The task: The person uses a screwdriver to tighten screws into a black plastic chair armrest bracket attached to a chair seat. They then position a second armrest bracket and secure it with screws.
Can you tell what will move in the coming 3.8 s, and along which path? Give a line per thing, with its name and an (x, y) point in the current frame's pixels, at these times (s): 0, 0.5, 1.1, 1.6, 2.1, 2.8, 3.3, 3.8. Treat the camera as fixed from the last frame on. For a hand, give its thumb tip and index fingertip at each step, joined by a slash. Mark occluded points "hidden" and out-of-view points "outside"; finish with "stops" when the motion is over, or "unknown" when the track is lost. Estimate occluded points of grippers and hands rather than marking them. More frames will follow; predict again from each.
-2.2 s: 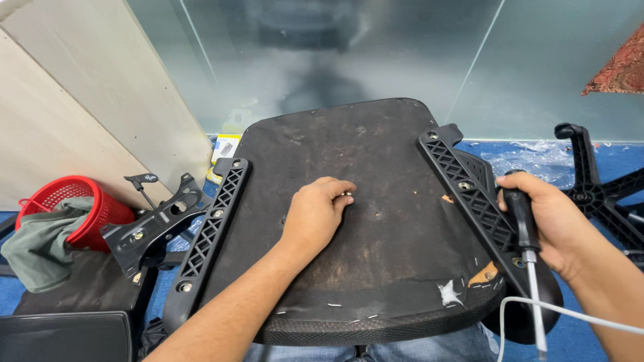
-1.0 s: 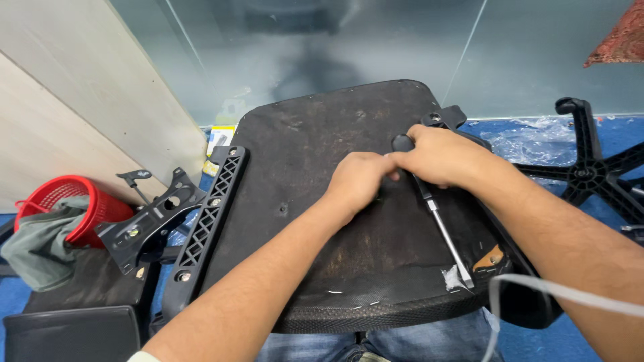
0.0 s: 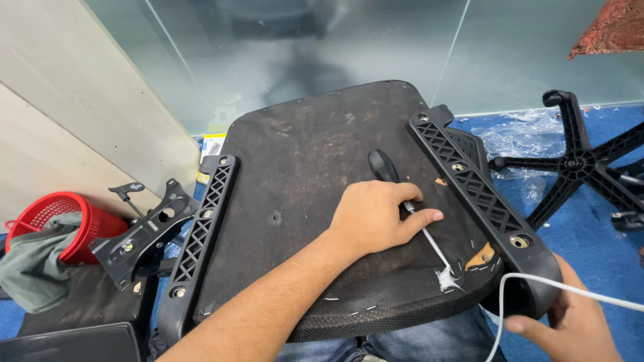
black plastic lattice armrest: (475, 189) (515, 175) (484, 195) (486, 217) (472, 212) (463, 204) (460, 206) (457, 207)
left hand: (439, 217)/(417, 203) (438, 215)/(416, 208) (459, 220)/(413, 206) (461, 223)/(413, 204) (476, 223)/(421, 215) (476, 225)/(420, 206) (475, 225)/(419, 210) (470, 226)/(420, 218)
right hand: (503, 316)/(526, 250) (561, 262)/(559, 247) (503, 290)/(530, 246) (482, 296)/(516, 234) (488, 327)/(523, 269) (483, 285)/(517, 235) (484, 299)/(515, 243) (490, 296)/(515, 242)

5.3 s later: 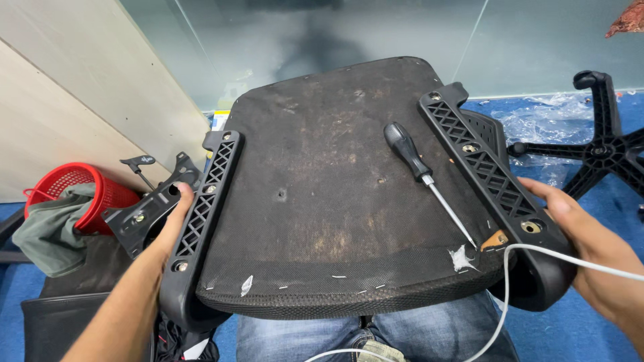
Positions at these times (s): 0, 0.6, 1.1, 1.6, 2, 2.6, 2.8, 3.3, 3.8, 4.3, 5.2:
black plastic lattice armrest: (493, 181) (503, 172) (489, 174) (486, 171) (486, 175) (484, 176) (490, 175) (488, 177) (488, 176) (490, 174) (483, 181)
black plastic lattice armrest: (201, 215) (213, 227) (212, 228) (205, 219) (203, 224) (204, 218) stops
left hand: (185, 181)/(226, 205) (203, 202)/(231, 223) (202, 204)/(226, 225) (254, 183)/(243, 182) (246, 176)/(233, 176) (275, 156)/(269, 154) (397, 150)/(392, 143) (476, 188)/(465, 169) (481, 231)/(490, 192) (484, 232)/(494, 191) (480, 230)/(489, 188)
right hand: (554, 201)/(521, 192) (523, 206)/(517, 179) (507, 207)/(513, 190) (504, 237)/(521, 196) (506, 240)/(518, 200) (504, 250)/(519, 202) (507, 269)/(537, 220) (500, 270)/(529, 218) (494, 273)/(535, 220) (511, 279)/(538, 234) (548, 248)/(542, 232)

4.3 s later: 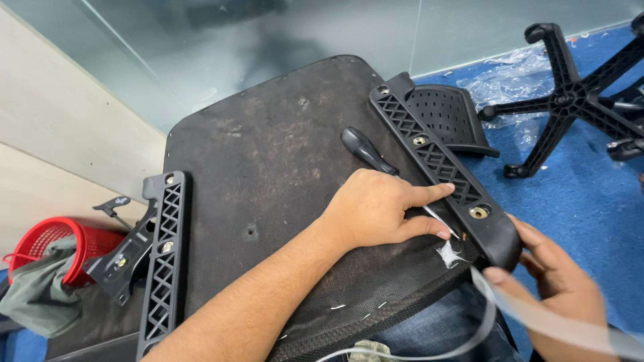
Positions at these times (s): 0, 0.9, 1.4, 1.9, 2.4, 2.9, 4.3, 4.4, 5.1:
left hand: (445, 239)/(449, 190) (442, 237)/(444, 186) (442, 239)/(444, 190) (443, 236)/(441, 191) (437, 234)/(449, 194) (435, 234)/(454, 200) (437, 233)/(438, 209) (440, 232)/(439, 208) (441, 233)/(430, 201)
right hand: (486, 274)/(503, 221) (517, 231)/(508, 215) (518, 231)/(505, 219) (454, 152)/(445, 147) (418, 142)/(415, 125) (421, 148)/(416, 130) (429, 153)/(428, 138) (438, 188)/(435, 160) (483, 195)/(477, 200)

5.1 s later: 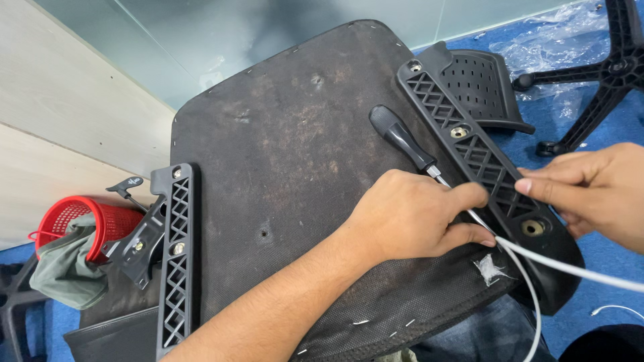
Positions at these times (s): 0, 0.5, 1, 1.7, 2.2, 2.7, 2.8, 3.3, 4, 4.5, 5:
black plastic lattice armrest: (488, 170) (492, 178) (489, 177) (496, 181) (493, 176) (488, 178) (488, 179) (484, 177) (485, 173) (522, 154) (493, 162)
left hand: (491, 244)/(476, 202) (493, 240)/(503, 190) (495, 243)/(501, 186) (485, 240)/(499, 196) (485, 240)/(495, 184) (486, 241)/(493, 190) (489, 242)/(494, 191) (489, 243)/(492, 194) (493, 247)/(494, 192) (499, 247)/(509, 173) (493, 241)/(525, 180)
right hand: (533, 189)/(524, 192) (537, 192)/(520, 189) (535, 192)/(522, 194) (544, 209)/(524, 193) (537, 207)/(522, 185) (533, 194)/(522, 192) (534, 193)/(521, 195) (531, 194)/(517, 187) (545, 278)/(547, 213) (602, 289)/(607, 213) (557, 294)/(569, 231)

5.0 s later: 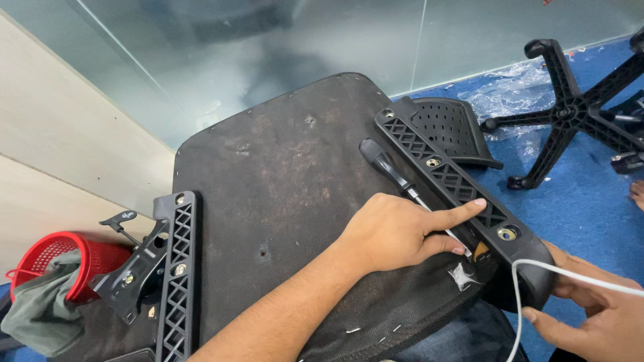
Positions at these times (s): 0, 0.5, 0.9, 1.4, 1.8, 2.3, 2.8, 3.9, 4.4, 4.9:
black plastic lattice armrest: (464, 191) (456, 198) (460, 204) (458, 203) (454, 199) stops
small metal screw: hidden hidden hidden hidden hidden hidden (406, 171) (472, 161) (511, 191) (504, 196)
small metal screw: hidden hidden hidden hidden hidden hidden (402, 176) hidden (327, 174) (336, 169)
left hand: (462, 253)/(483, 202) (462, 252)/(483, 229) (460, 254)/(483, 233) (458, 255)/(478, 235) (459, 255)/(479, 233) (446, 208)/(463, 209) (353, 117)/(426, 128) (373, 205)/(386, 184) (381, 187)/(388, 171) (318, 160)/(311, 142)
right hand: (525, 308)/(530, 250) (510, 322)/(516, 258) (505, 331)/(517, 268) (517, 324)/(532, 265) (537, 282)/(529, 233) (468, 199)/(461, 168) (432, 183)/(431, 159) (483, 151)/(476, 148) (530, 183)/(514, 178) (516, 187)/(506, 182)

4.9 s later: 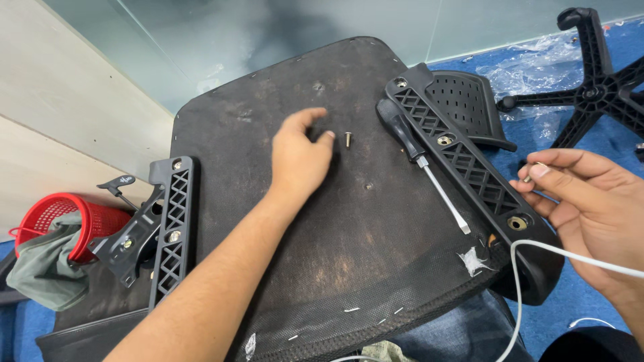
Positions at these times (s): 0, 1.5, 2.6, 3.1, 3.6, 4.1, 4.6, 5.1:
black plastic lattice armrest: (473, 174) (476, 177) (479, 179) (475, 178) (479, 181) (482, 183) (482, 183) (477, 177)
small metal screw: (530, 176) hidden hidden hidden hidden hidden hidden (559, 191)
left hand: (328, 130)/(321, 110) (498, 237)/(524, 223) (476, 232)/(509, 220) (473, 232)/(502, 223) (479, 236)/(501, 228) (483, 241)/(497, 229) (482, 243)/(495, 231) (495, 246)/(505, 228)
right hand: (545, 166)/(534, 161) (553, 262)/(549, 251) (561, 264)/(549, 252) (548, 268)/(549, 263) (561, 263)/(555, 263) (569, 272)/(566, 270) (570, 277)/(565, 269) (520, 183)/(512, 180)

